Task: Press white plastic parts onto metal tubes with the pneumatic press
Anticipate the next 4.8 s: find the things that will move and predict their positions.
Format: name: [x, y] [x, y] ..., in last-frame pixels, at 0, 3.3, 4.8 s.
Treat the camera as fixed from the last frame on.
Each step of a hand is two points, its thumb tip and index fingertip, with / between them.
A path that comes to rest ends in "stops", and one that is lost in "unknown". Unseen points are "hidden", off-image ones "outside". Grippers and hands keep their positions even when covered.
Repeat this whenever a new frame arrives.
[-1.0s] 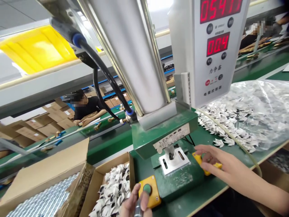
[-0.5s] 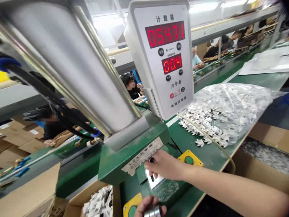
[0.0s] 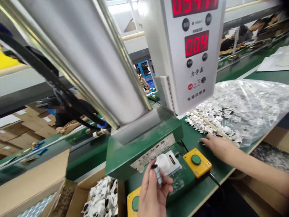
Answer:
shiny metal tube stack: [158, 175] outside [144, 187]
left hand: [154, 168]/[156, 162] outside/[163, 215] [136, 177]/[149, 179]
right hand: [207, 144]/[202, 142] [87, 204]/[87, 197] [177, 152]/[169, 149]

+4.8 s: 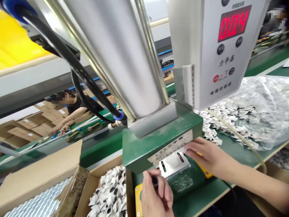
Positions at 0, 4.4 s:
shiny metal tube stack: [154, 180] [163, 168]
left hand: [146, 170]/[158, 174] [158, 159]/[163, 158]
right hand: [188, 150]/[180, 146] [216, 139]/[208, 138]

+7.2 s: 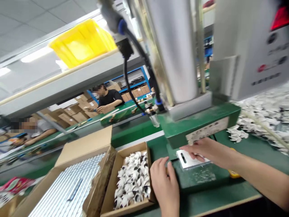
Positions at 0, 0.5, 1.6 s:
right hand: [181, 149]/[188, 156] [144, 161]/[142, 154] [233, 135]/[228, 134]

